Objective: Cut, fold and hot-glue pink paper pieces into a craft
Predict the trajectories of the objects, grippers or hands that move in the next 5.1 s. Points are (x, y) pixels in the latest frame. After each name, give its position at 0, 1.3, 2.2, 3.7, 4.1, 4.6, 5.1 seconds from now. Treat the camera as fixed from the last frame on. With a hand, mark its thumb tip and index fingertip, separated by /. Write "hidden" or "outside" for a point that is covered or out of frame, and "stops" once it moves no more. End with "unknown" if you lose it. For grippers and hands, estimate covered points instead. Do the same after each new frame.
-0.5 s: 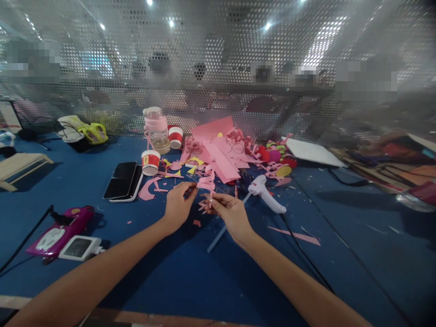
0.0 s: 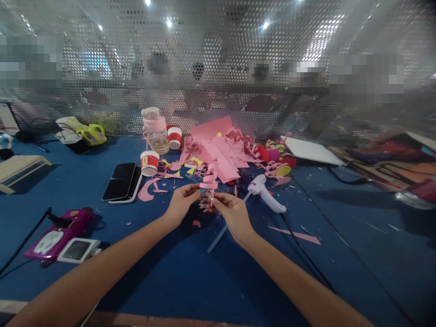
curled pink paper strip: (209, 183) (209, 185) (213, 184) (201, 184) (199, 187) (194, 183) (185, 181)
small teal craft tool: (203, 191) (207, 199) (207, 194) (205, 189) (208, 190) (204, 187) (199, 185)
white hot glue gun: (264, 193) (264, 193) (264, 193) (264, 193) (264, 193) (264, 193) (274, 193)
left hand: (204, 191)/(204, 186) (210, 198)/(209, 196) (206, 194)/(205, 186) (206, 192)/(206, 199) (208, 194)/(204, 202) (204, 191)/(202, 194) (201, 186)/(198, 188)
right hand: (210, 199)/(209, 195) (210, 200)/(211, 196) (212, 197)/(213, 194) (203, 203)/(203, 198) (200, 206)/(201, 203) (204, 201)/(205, 199) (236, 187)/(247, 187)

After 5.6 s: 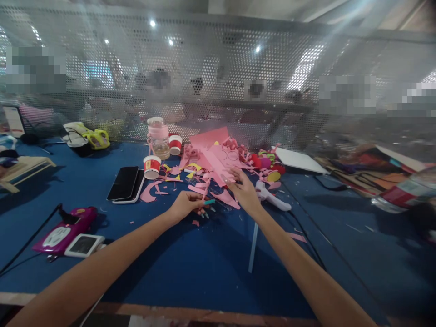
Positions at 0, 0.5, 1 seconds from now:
right hand: (226, 180)/(227, 171) (207, 187)/(209, 181) (203, 196)/(201, 189)

